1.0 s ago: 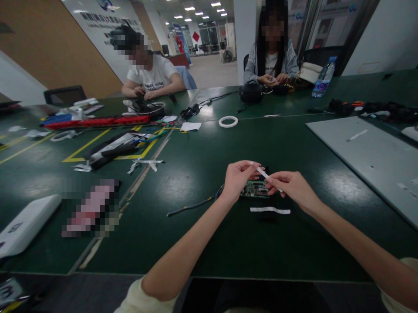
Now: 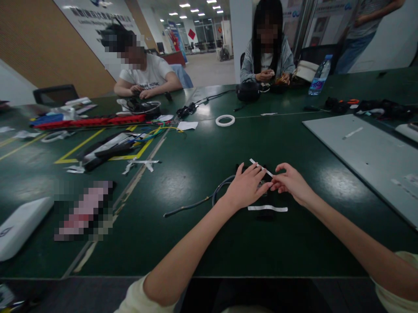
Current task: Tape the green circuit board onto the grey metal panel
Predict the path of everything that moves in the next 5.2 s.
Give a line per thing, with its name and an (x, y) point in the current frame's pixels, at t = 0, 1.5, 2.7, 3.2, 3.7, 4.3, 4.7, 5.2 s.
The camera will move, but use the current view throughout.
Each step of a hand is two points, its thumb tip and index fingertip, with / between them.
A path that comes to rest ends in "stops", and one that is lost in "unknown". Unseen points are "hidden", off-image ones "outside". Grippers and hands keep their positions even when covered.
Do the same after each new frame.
green circuit board with black bracket and cables: hidden (254, 187) (258, 179) (252, 171) (253, 171) (268, 182) (266, 184) (258, 179)
grey metal panel: (373, 163) (374, 163) (304, 167) (282, 176) (257, 183) stops
white tape strip: (263, 169) (265, 170) (271, 158) (264, 147) (265, 148) (277, 161) (276, 163) (269, 163)
white tape strip: (268, 208) (268, 208) (275, 205) (271, 193) (273, 194) (288, 205) (290, 203) (276, 195)
white tape strip: (353, 132) (349, 132) (271, 141) hidden hidden (223, 168) (223, 168) (227, 179)
left hand: (271, 185)/(272, 172) (252, 203)/(256, 167) (256, 196)/(258, 156) (251, 187)/(251, 148) (253, 186)/(251, 147) (270, 200)/(267, 162) (252, 176)/(252, 158) (221, 172)/(234, 167)
right hand: (271, 177)/(275, 170) (336, 157)/(341, 155) (296, 186)/(285, 173) (289, 219)/(271, 206) (298, 171)/(289, 165) (286, 185)/(280, 169) (285, 182)/(281, 168) (296, 179)/(292, 164)

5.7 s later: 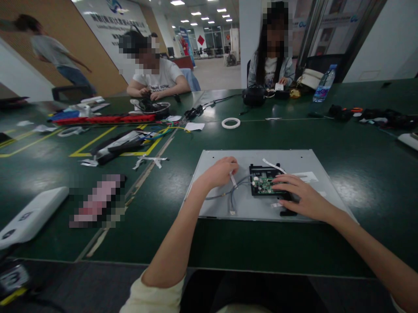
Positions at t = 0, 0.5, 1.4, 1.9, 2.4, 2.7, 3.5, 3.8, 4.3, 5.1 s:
green circuit board with black bracket and cables: (266, 184) (266, 184) (266, 184) (266, 184) (266, 184) (266, 184) (262, 172) (263, 171) (262, 170) (266, 166)
white tape strip: (276, 167) (276, 167) (276, 167) (276, 167) (276, 167) (276, 167) (271, 159) stops
white tape strip: (233, 179) (226, 165) (229, 147) stops
left hand: (227, 174)/(234, 176) (231, 165)/(236, 168) (231, 181)/(226, 162) (233, 195)/(225, 176) (234, 197)/(226, 177) (236, 200)/(229, 177) (256, 175)/(255, 154) (254, 171)/(253, 159) (253, 170)/(253, 160) (256, 167)/(254, 152)
right hand: (282, 201)/(273, 189) (274, 193)/(267, 186) (299, 160)/(296, 155) unknown

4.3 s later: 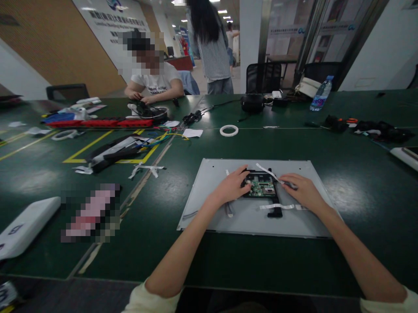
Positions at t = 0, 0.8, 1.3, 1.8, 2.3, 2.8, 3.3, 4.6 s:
left hand: (251, 184)/(252, 173) (254, 183)/(252, 166) (258, 177)/(255, 163) (264, 176)/(267, 173) (264, 177)/(268, 172) (264, 177)/(266, 170) (262, 175)/(267, 172) (286, 212)/(286, 207)
right hand: (286, 186)/(279, 181) (289, 180)/(282, 169) (290, 185)/(280, 176) (287, 186)/(278, 182) (293, 195)/(277, 185) (301, 201)/(281, 189) (295, 197)/(292, 192) (298, 198)/(294, 193)

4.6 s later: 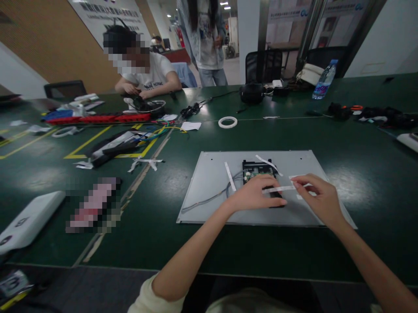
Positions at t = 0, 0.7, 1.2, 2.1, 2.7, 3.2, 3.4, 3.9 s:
white tape strip: (280, 189) (281, 190) (278, 195) (273, 199) (274, 202) stops
white tape strip: (230, 177) (230, 177) (230, 177) (230, 177) (230, 177) (213, 182) (211, 180) (213, 178)
left hand: (283, 200)/(284, 195) (277, 191)/(275, 200) (272, 196)/(268, 204) (263, 197)/(258, 199) (218, 170)/(216, 178) (225, 192)/(223, 184) (226, 192)/(224, 184) (221, 187)/(222, 181)
right hand: (297, 186)/(292, 182) (290, 192)/(286, 191) (288, 194)/(285, 191) (292, 197)/(294, 194) (273, 197)/(267, 187) (235, 191)/(232, 192) (234, 183)/(231, 182) (237, 181)/(234, 180)

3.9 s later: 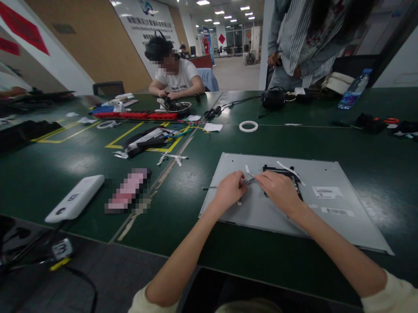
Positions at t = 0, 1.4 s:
left hand: (243, 186)/(245, 180) (251, 185)/(257, 176)
right hand: (261, 182)/(258, 181) (254, 204)/(251, 198)

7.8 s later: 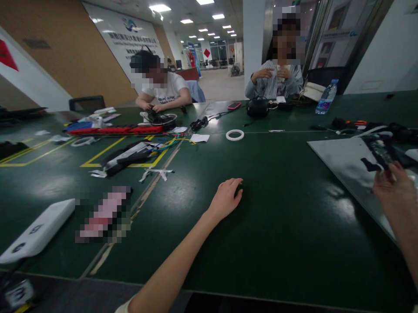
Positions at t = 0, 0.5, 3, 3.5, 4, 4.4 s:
green circuit board with black bracket and cables: (387, 152) (322, 154) (251, 185) (249, 183) stops
grey metal panel: (372, 184) (372, 184) (372, 184) (351, 185) (335, 186) (311, 186)
white tape strip: hidden hidden (363, 168) (368, 166) (372, 163) (336, 155)
white tape strip: hidden (328, 174) (265, 205) (264, 202) (264, 203) (263, 200)
white tape strip: (370, 131) (291, 142) (221, 181) (218, 179) stops
left hand: (241, 191)/(244, 181) (246, 186)/(254, 184) (239, 180)/(240, 179) (237, 179)/(238, 179) stops
right hand: (385, 172)/(391, 165) (337, 169)/(339, 161) (369, 173)/(370, 167) unknown

